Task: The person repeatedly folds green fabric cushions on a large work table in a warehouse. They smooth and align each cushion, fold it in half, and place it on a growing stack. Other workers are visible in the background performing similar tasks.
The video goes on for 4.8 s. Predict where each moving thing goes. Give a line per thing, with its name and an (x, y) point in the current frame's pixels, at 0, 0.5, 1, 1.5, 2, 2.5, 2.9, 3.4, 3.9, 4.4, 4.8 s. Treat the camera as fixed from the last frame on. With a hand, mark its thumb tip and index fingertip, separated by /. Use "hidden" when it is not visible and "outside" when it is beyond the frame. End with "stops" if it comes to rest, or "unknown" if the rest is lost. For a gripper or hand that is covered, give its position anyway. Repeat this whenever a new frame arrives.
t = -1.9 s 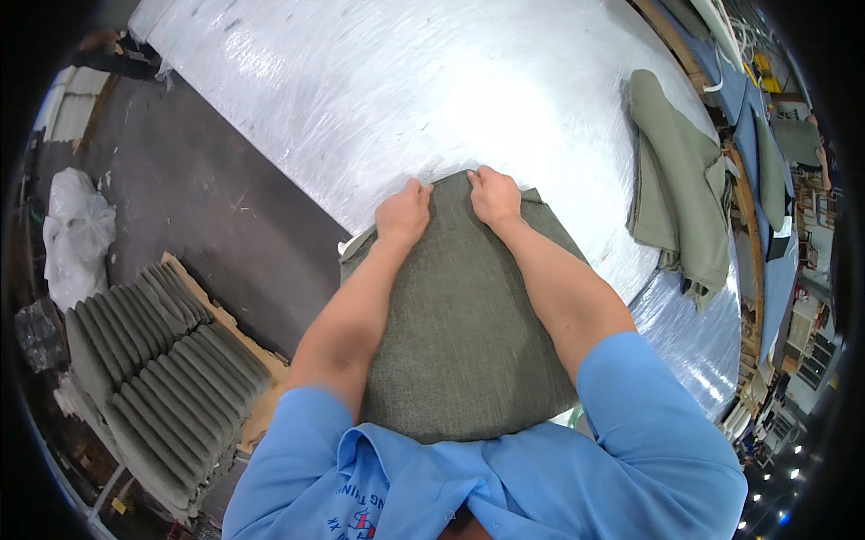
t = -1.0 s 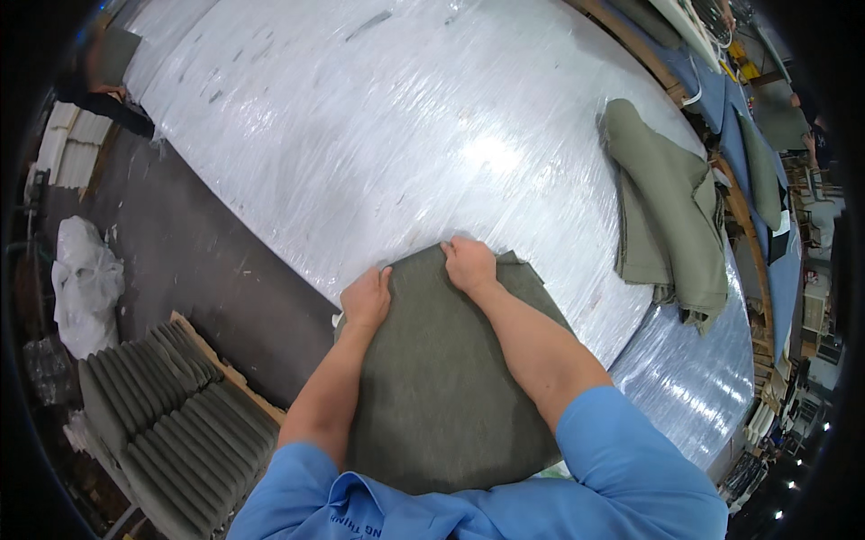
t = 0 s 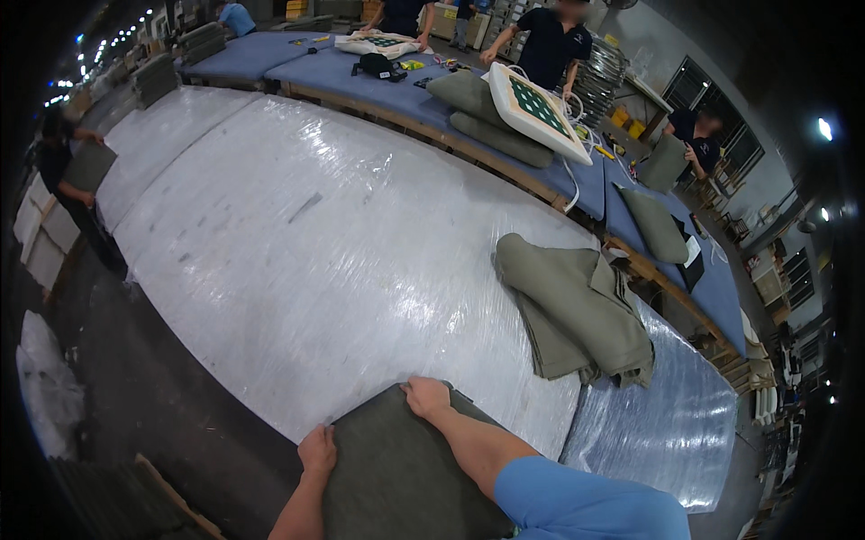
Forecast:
green fabric cushion: (399, 475) (402, 472) (400, 468) (393, 469) (418, 455) (393, 448) (399, 445) (390, 444) (381, 437) (377, 444) (393, 459)
left hand: (332, 424)/(325, 435) (330, 418)/(325, 429) (330, 418)/(325, 431) (332, 419)/(325, 431) (292, 523)/(311, 519) (292, 453)/(284, 430) (378, 464)/(344, 405) (302, 456)/(277, 434) (241, 455)/(260, 449) (225, 467)/(265, 461) (241, 492)/(276, 483)
right hand: (402, 384)/(413, 388) (401, 380)/(413, 385) (401, 383)/(413, 387) (400, 384)/(409, 388) (423, 410)/(411, 391) (477, 350)/(472, 350) (450, 364)/(455, 365) (430, 359)/(451, 364) (496, 326)/(464, 352) (512, 340)/(484, 364) (540, 354)/(505, 368)

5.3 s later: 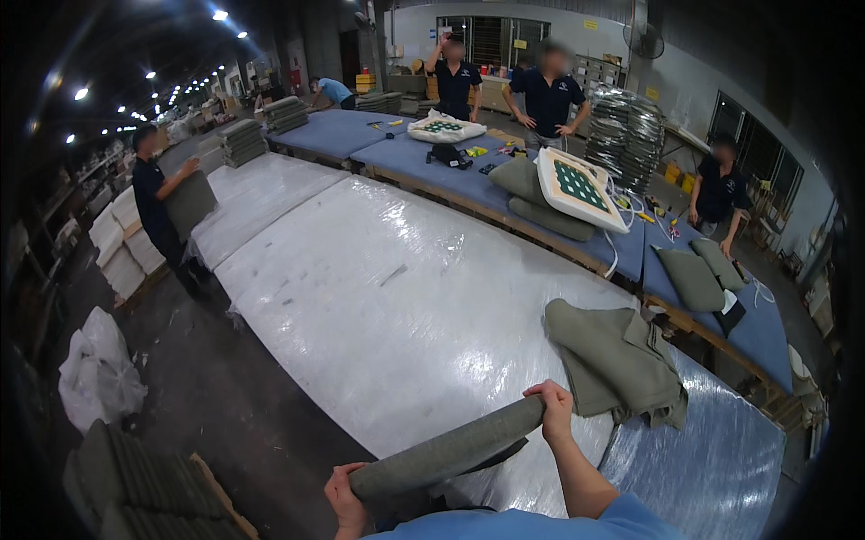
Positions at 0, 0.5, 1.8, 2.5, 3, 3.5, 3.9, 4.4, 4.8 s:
green fabric cushion: (450, 455) (427, 444) (400, 417) (414, 428) (415, 436) (414, 432) (416, 431) (426, 430) (429, 430)
left hand: (334, 466)/(364, 466) (313, 451)/(342, 449) (326, 430)/(350, 426) (380, 467)/(377, 464) (385, 464)/(387, 459) (383, 460)/(385, 455) (381, 463)/(386, 457) (383, 467)/(394, 457) (380, 470)/(393, 458)
right hand: (547, 379)/(527, 394) (557, 359)/(532, 375) (471, 355)/(482, 358) (367, 440)/(365, 441) (357, 453)/(365, 450) (361, 446)/(369, 447) (361, 450)/(372, 449) (372, 455)/(382, 448) (366, 452)/(377, 448)

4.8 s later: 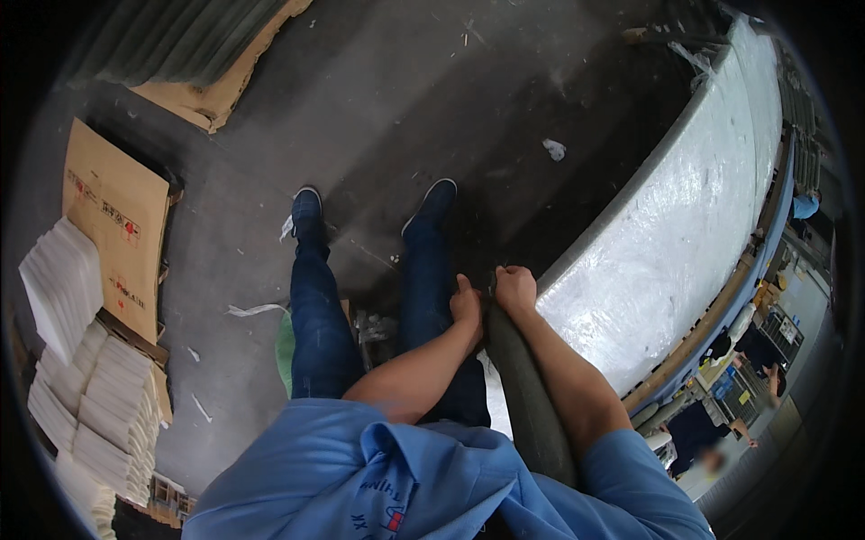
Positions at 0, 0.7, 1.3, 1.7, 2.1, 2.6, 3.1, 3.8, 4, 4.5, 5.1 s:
green fabric cushion: (528, 394) (466, 404) (460, 405) (461, 409) (466, 409) (454, 404) (438, 396) (496, 402) (501, 401) (514, 407) (557, 434)
left hand: (463, 271)/(478, 282) (475, 287)/(483, 287) (472, 286)/(490, 297) (472, 284)/(485, 293) (470, 283)/(488, 296) (474, 281)/(480, 293) (468, 275)/(475, 285) (474, 275)/(500, 297) (494, 280)/(509, 295) (493, 295)/(494, 300) (548, 373)/(551, 340)
right hand: (499, 263)/(500, 272) (468, 263)/(471, 272) (476, 263)/(477, 268) (482, 261)/(483, 267) (484, 266)/(485, 270) (486, 258)/(485, 267) (486, 254)/(484, 259) (485, 262)/(485, 270) (475, 270)/(477, 280) (490, 250)/(482, 251) (627, 470)/(603, 459)

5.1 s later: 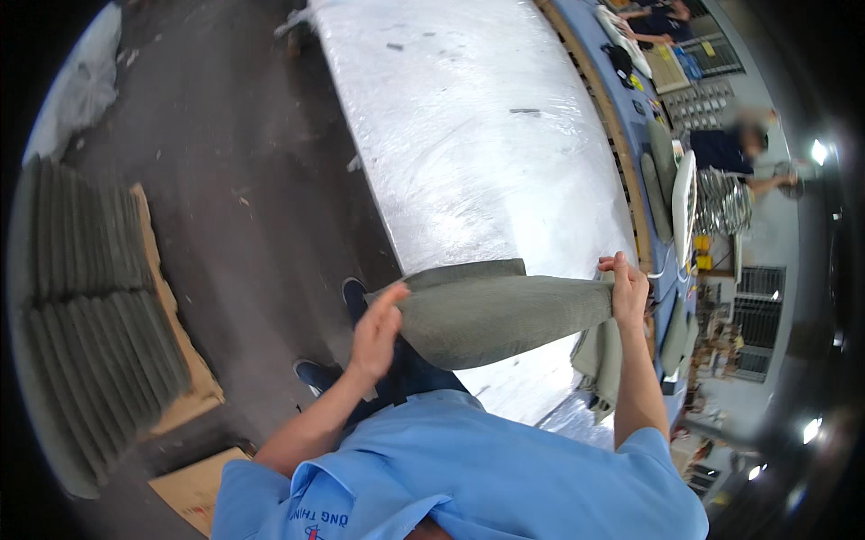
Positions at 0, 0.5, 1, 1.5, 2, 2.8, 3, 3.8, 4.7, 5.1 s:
green fabric cushion: (497, 316) (525, 335) (534, 330) (503, 316) (502, 309) (618, 293) (602, 292) (618, 290) (578, 287) (578, 287)
left hand: (402, 311)/(402, 288) (480, 396)/(490, 354) (450, 382)/(458, 335) (420, 390)/(424, 338) (447, 385)/(444, 325) (550, 367)/(554, 303) (549, 364)/(552, 299) (580, 351)/(591, 287) (619, 283)/(604, 237) (640, 247)/(625, 225)
right hand: (620, 249)/(603, 266) (636, 291)/(610, 292) (636, 288)/(605, 290) (569, 274)/(544, 274) (568, 278)/(546, 272) (651, 269)/(626, 272) (619, 267)/(602, 270) (648, 249)/(638, 238) (648, 248)/(650, 232) (644, 266)/(652, 258)

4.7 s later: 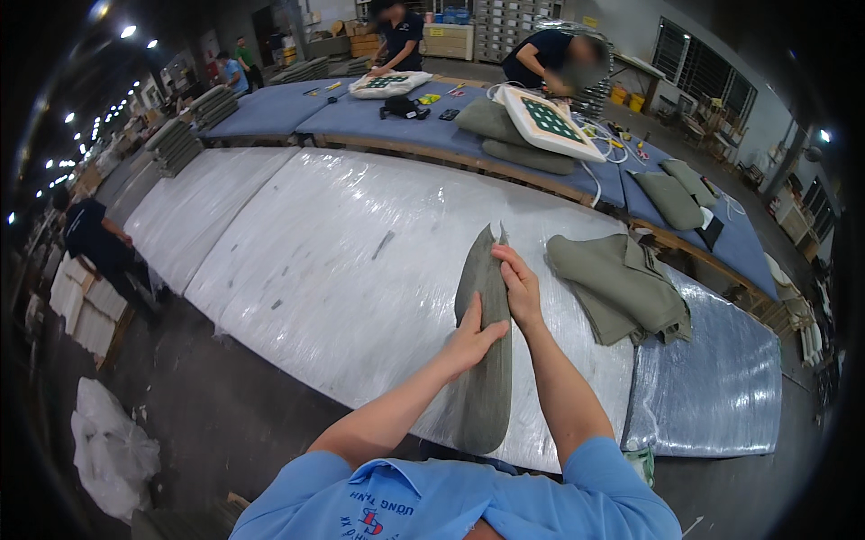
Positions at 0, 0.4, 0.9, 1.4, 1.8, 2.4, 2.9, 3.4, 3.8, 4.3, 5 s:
green fabric cushion: (484, 354) (494, 345) (489, 329) stops
left hand: (503, 321)/(474, 294) (500, 268)/(488, 256) (490, 225)/(494, 225) (492, 241)/(496, 244) (492, 230)/(502, 251) (489, 246)/(500, 244) (484, 222)/(484, 238) (503, 203)/(491, 232) (509, 202)/(499, 231) (495, 239)/(502, 237) (520, 249)/(513, 258)
right hand: (503, 263)/(492, 251) (523, 269)/(527, 250) (508, 222)/(504, 215) (508, 213)/(508, 230) (498, 215)/(503, 228) (514, 225)/(507, 231) (514, 241)/(501, 251) (511, 243)/(504, 254) (514, 245)/(507, 254) (521, 248)/(515, 246) (503, 222)/(516, 237)

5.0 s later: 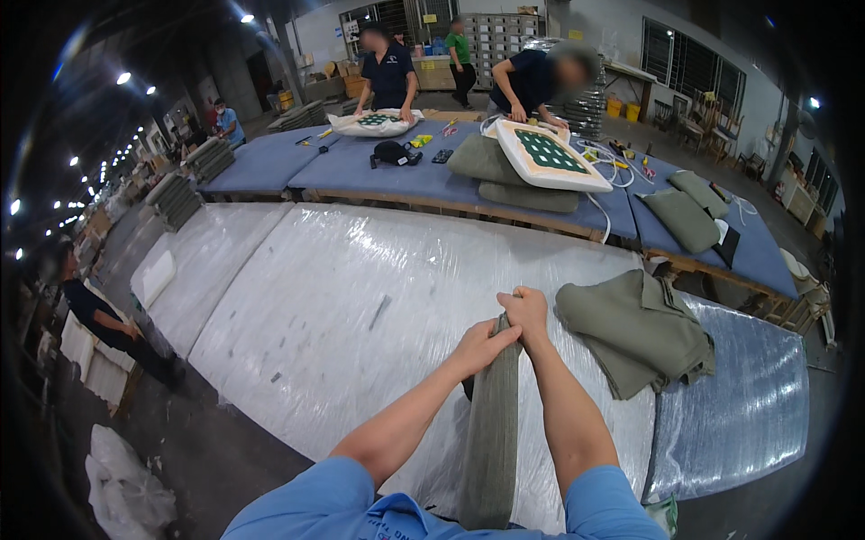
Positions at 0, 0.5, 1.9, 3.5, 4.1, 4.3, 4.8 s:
green fabric cushion: (493, 421) (496, 421) (402, 416) (453, 511) (453, 503) (453, 498) (449, 493)
left hand: (520, 329)/(514, 336) (514, 317)/(515, 331) (295, 438)/(324, 430) (429, 457)/(420, 438) (423, 447)/(418, 446) (429, 447)/(422, 449) (423, 437)/(416, 443)
right hand: (501, 294)/(517, 310) (499, 293)/(509, 304) (495, 319)/(474, 335) (467, 438)/(469, 431) (447, 433)/(457, 433) (446, 432)/(455, 432) (440, 423)/(448, 425)

